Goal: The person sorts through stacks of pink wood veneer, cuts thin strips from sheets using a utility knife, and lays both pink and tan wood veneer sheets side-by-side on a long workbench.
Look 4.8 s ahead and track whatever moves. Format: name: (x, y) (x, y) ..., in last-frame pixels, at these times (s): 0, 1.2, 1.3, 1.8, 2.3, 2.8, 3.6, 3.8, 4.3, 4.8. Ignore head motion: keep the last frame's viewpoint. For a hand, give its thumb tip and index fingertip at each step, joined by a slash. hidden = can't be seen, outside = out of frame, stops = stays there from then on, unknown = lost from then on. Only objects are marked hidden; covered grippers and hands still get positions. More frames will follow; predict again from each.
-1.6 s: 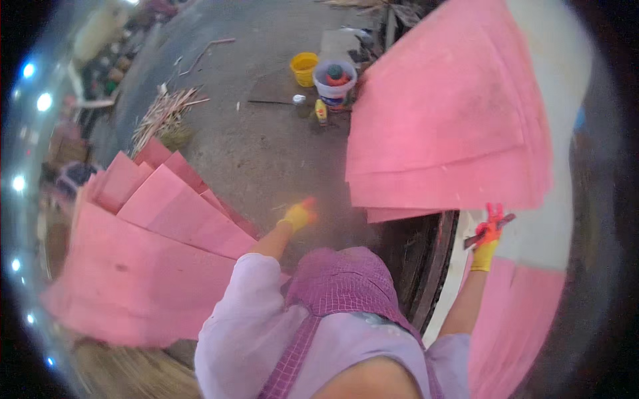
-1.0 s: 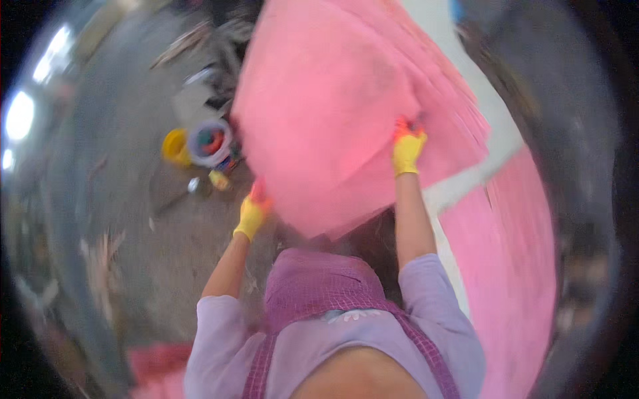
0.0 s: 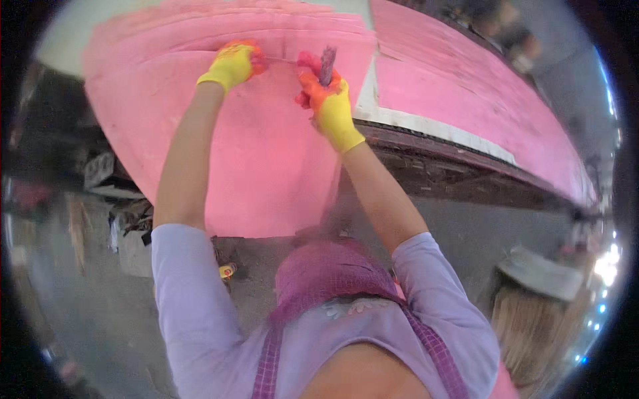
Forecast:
utility knife: (326, 68) (441, 156) (444, 162) (518, 189) (526, 208) (519, 207) (512, 206) (510, 197) (502, 186) (498, 182)
pink veneer sheet: (250, 145) (225, 176) (225, 178) (243, 173) (227, 122) stops
narrow pink veneer strip: hidden (346, 186) (348, 188) (427, 208) (490, 182) (469, 154) (477, 156) (469, 158) (466, 154) (474, 165)
left hand: (259, 59)/(258, 48) (233, 95)/(237, 89) (233, 98)/(237, 91) (249, 94)/(247, 81) (460, 181)/(464, 179) (486, 126)/(493, 113) (367, 121)/(370, 118) (372, 134)/(363, 130) (363, 152)/(345, 143) (318, 122)/(314, 124)
right hand: (304, 77)/(303, 63) (417, 149)/(419, 148) (424, 156)/(426, 156) (508, 185)/(510, 182) (542, 200)/(537, 183) (469, 240)/(453, 235) (516, 197)/(513, 197) (515, 186)/(513, 188) (503, 174)/(503, 176) (483, 174)/(482, 174)

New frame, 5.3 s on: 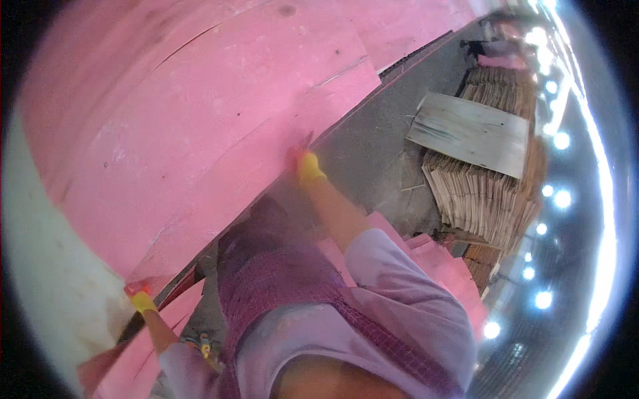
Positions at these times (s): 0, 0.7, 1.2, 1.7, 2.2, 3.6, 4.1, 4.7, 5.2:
utility knife: (305, 146) (298, 138) (292, 138) (307, 128) (339, 244) (295, 289) (343, 356) (364, 355) (388, 332)
narrow pink veneer strip: (250, 170) (247, 172) (406, 239) stops
wide pink veneer sheet with a dark knot: (410, 297) (410, 297) (410, 297) (410, 297) (410, 297) (410, 297) (410, 297) (389, 324) (397, 318)
left hand: (129, 284)/(126, 282) (161, 241)/(151, 226) (247, 206)/(222, 175) (238, 192)/(215, 166) (205, 178)/(203, 163) (324, 120)/(323, 119) (342, 167)/(341, 161) (363, 293)/(367, 289) (359, 312)/(365, 305)
right hand: (293, 152)/(293, 157) (290, 147)/(287, 152) (285, 148)/(287, 156) (304, 138)/(303, 143) (335, 248)/(333, 248) (300, 271)/(295, 273) (350, 353)/(341, 353) (369, 352)/(364, 358) (391, 328)/(392, 331)

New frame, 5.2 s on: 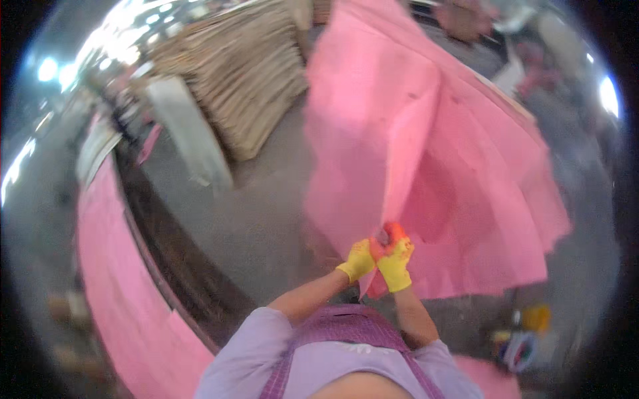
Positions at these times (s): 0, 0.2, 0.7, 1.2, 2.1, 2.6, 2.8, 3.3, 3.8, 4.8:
utility knife: (383, 237) (365, 238) (328, 250) (352, 259) (389, 286) (357, 270) (345, 277) (340, 275) (344, 267) (355, 295)
wide pink veneer sheet with a dark knot: (394, 150) (379, 150) (338, 154) (330, 159) (396, 176) (351, 145) (330, 166) (297, 188) (297, 183) (276, 173)
left hand: (383, 250)/(375, 238) (374, 258)/(364, 246) (346, 261)/(341, 256) (332, 256)/(330, 246) (385, 260)/(382, 249) (347, 263)/(343, 261) (327, 266)/(324, 264) (295, 272)/(295, 268) (297, 268)/(295, 266) (276, 259)/(274, 255)
right hand: (372, 237)/(383, 227) (356, 236)/(364, 232) (317, 249)/(327, 245) (336, 261)/(336, 249) (397, 266)/(388, 270) (348, 274)/(350, 268) (334, 273)/(337, 267) (327, 272)/(327, 269) (333, 268)/(335, 263) (353, 289)/(356, 285)

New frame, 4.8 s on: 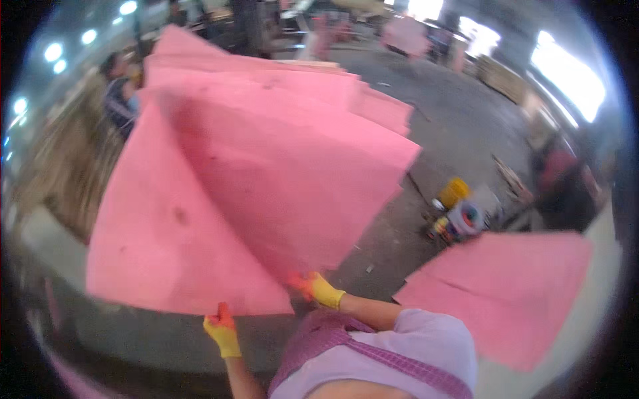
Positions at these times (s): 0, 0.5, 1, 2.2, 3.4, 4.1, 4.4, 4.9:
utility knife: (300, 285) (347, 288) (330, 287) (325, 285) (318, 287) stops
wide pink veneer sheet with a dark knot: (170, 239) (187, 236) (185, 237) (180, 240) (176, 244) (175, 247) stops
left hand: (219, 306)/(215, 304) (219, 301)/(216, 299) (219, 297)/(213, 290) (216, 302)/(209, 297) (210, 306)/(210, 301) (213, 307)/(208, 302) stops
right hand: (293, 281)/(294, 278) (336, 292)/(335, 289) (317, 289)/(317, 287) (312, 291)/(311, 289) (306, 289)/(307, 288) (303, 289)/(304, 290) stops

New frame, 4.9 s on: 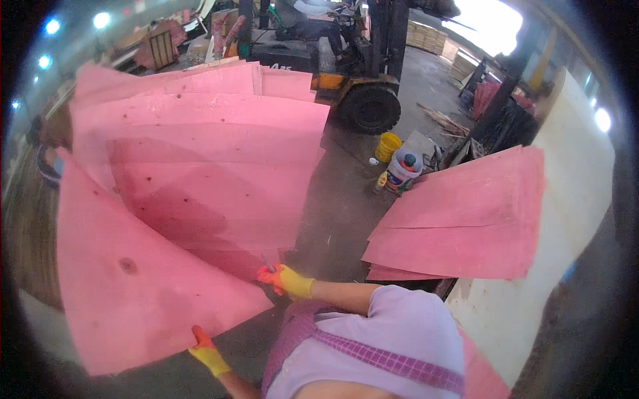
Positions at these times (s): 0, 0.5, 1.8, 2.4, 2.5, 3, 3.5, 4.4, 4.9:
utility knife: (271, 268) (268, 267) (262, 256) (330, 216) (352, 203) (444, 142) (284, 231) (229, 264) (228, 288)
wide pink veneer sheet with a dark knot: (138, 282) (139, 280) (135, 277) (137, 249) (135, 242) (135, 239) (131, 242) (135, 221) (141, 218)
left hand: (194, 328)/(186, 326) (198, 327)/(192, 324) (198, 320)/(191, 317) (187, 309)/(189, 301) (187, 304)/(183, 297) (175, 296)/(175, 288) (196, 290)/(191, 294) (212, 280)/(206, 280) (206, 305)/(195, 301)
right hand: (261, 275)/(263, 276) (258, 275)/(261, 275) (250, 260)/(248, 259) (263, 255)/(262, 256) (258, 244)/(254, 247) (472, 139)/(461, 121) (278, 209)/(270, 214) (211, 265)/(215, 272) (214, 288)/(221, 292)

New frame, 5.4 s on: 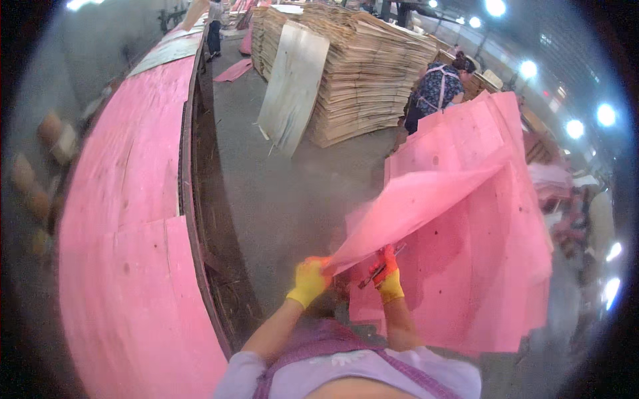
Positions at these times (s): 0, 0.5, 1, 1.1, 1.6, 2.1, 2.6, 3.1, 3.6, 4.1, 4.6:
utility knife: (377, 271) (371, 265) (367, 260) (364, 264) (367, 267) (365, 269) (365, 268) (364, 268) stops
wide pink veneer sheet with a dark knot: (414, 204) (409, 212) (391, 209) (389, 209) (395, 213) (391, 213) (388, 214) (387, 216) (386, 217) stops
left hand: (332, 268)/(332, 263) (327, 267)/(325, 260) (317, 267)/(314, 262) (314, 268)/(313, 260) (318, 270)/(318, 261) (316, 273)/(316, 266) (315, 274)/(314, 266) (315, 273)/(314, 265) (312, 276)/(312, 268) stops
right hand: (394, 250)/(382, 249) (382, 243)/(374, 242) (370, 243)/(366, 241) (370, 243)/(367, 243) (373, 245)/(369, 253) (370, 247)/(366, 252) (368, 247)/(367, 251) stops

